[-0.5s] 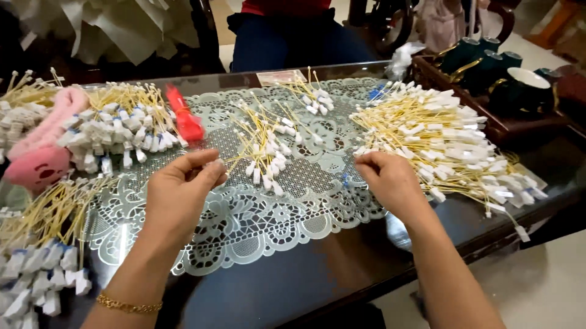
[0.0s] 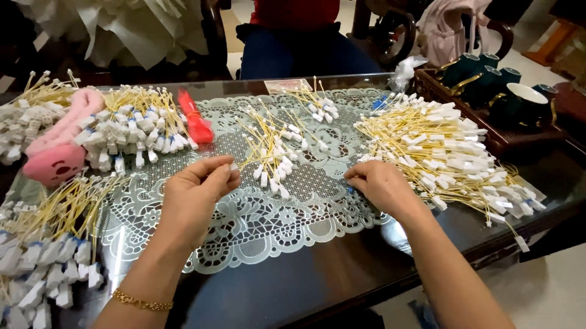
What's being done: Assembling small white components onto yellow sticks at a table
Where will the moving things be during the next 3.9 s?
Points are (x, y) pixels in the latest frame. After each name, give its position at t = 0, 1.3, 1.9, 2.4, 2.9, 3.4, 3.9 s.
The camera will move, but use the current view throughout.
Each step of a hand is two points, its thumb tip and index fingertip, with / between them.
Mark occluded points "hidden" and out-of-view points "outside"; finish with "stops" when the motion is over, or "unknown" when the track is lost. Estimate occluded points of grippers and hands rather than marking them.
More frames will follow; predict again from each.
left hand: (226, 170)/(230, 160) (243, 172)/(240, 163) (244, 176)/(244, 168) (240, 176)/(242, 165) stops
right hand: (348, 181)/(344, 180) (248, 167)/(249, 154) (249, 178)/(251, 164) (250, 171)/(250, 164) (250, 171)/(247, 164) (247, 167)/(247, 163) (251, 170)/(252, 167)

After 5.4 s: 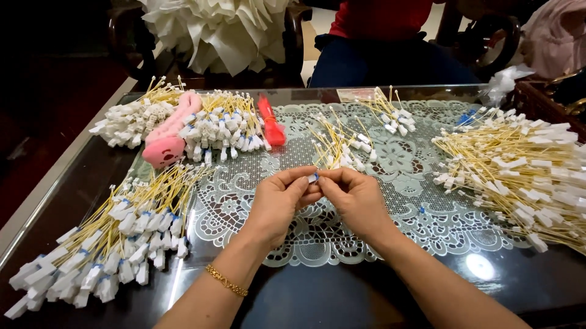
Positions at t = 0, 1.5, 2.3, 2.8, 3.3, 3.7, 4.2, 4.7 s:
yellow stick with white connector: hidden (308, 175) (317, 154) (321, 179) (308, 159) (309, 164) (309, 164) (312, 170)
small blue clip: (421, 210) hidden hidden hidden hidden (311, 160) (314, 168) (313, 169)
left hand: (305, 180)/(314, 171) (296, 198)/(290, 180) (290, 164)/(293, 155) (312, 186)/(309, 178) (297, 175)/(299, 166) (299, 176)/(302, 165) (290, 170)/(303, 168) (297, 173)/(310, 172)
right hand: (319, 181)/(315, 175) (347, 168)/(344, 157) (358, 168)/(354, 164) (419, 210)/(414, 207) (335, 175)/(330, 165) (313, 167)/(317, 157) (314, 173)/(316, 160) (310, 175)/(315, 166)

